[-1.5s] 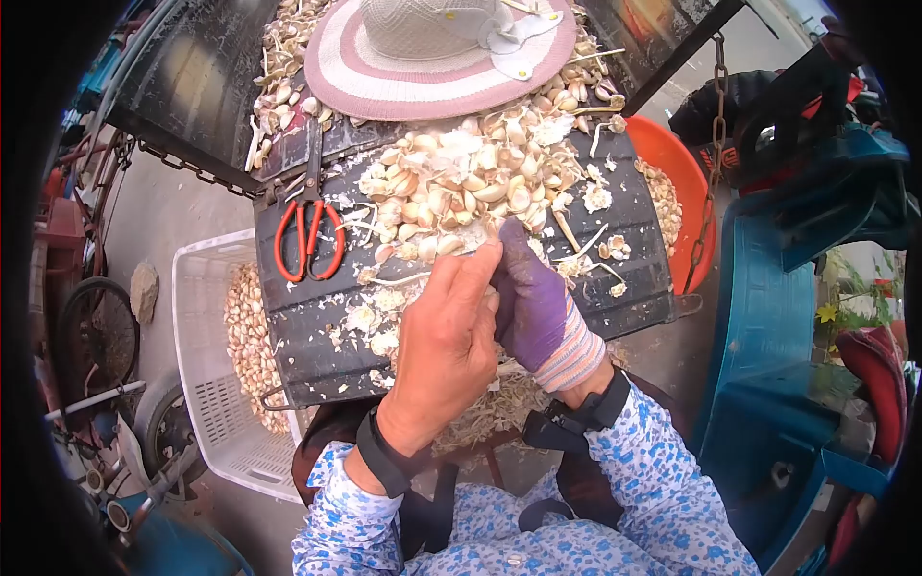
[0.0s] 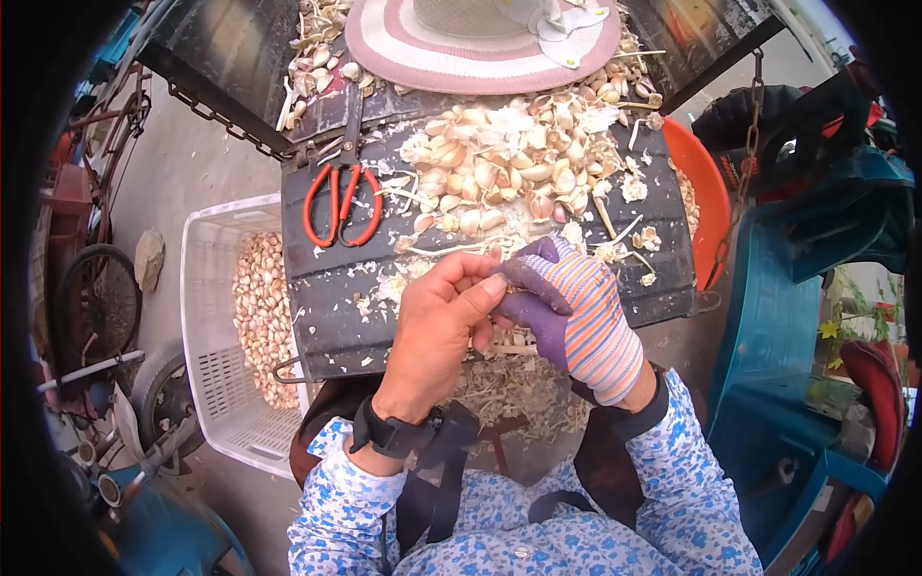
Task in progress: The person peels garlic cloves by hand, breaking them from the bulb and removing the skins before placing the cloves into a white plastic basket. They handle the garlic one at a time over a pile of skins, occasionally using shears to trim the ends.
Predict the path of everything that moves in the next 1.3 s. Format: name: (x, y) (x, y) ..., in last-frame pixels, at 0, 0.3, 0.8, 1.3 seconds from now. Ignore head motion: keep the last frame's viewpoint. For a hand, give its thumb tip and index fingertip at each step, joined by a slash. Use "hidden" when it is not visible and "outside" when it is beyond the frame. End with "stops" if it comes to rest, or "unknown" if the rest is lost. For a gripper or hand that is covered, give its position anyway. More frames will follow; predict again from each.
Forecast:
small garlic clove: (506, 285) (520, 286) (537, 271) (540, 273)
left hand: (493, 277)/(502, 264) (501, 278)/(504, 266) (529, 283)/(527, 267) (525, 271)/(532, 262)
right hand: (513, 299)/(510, 273) (525, 295)/(520, 271) (551, 280)/(542, 240) (562, 276)/(559, 228)

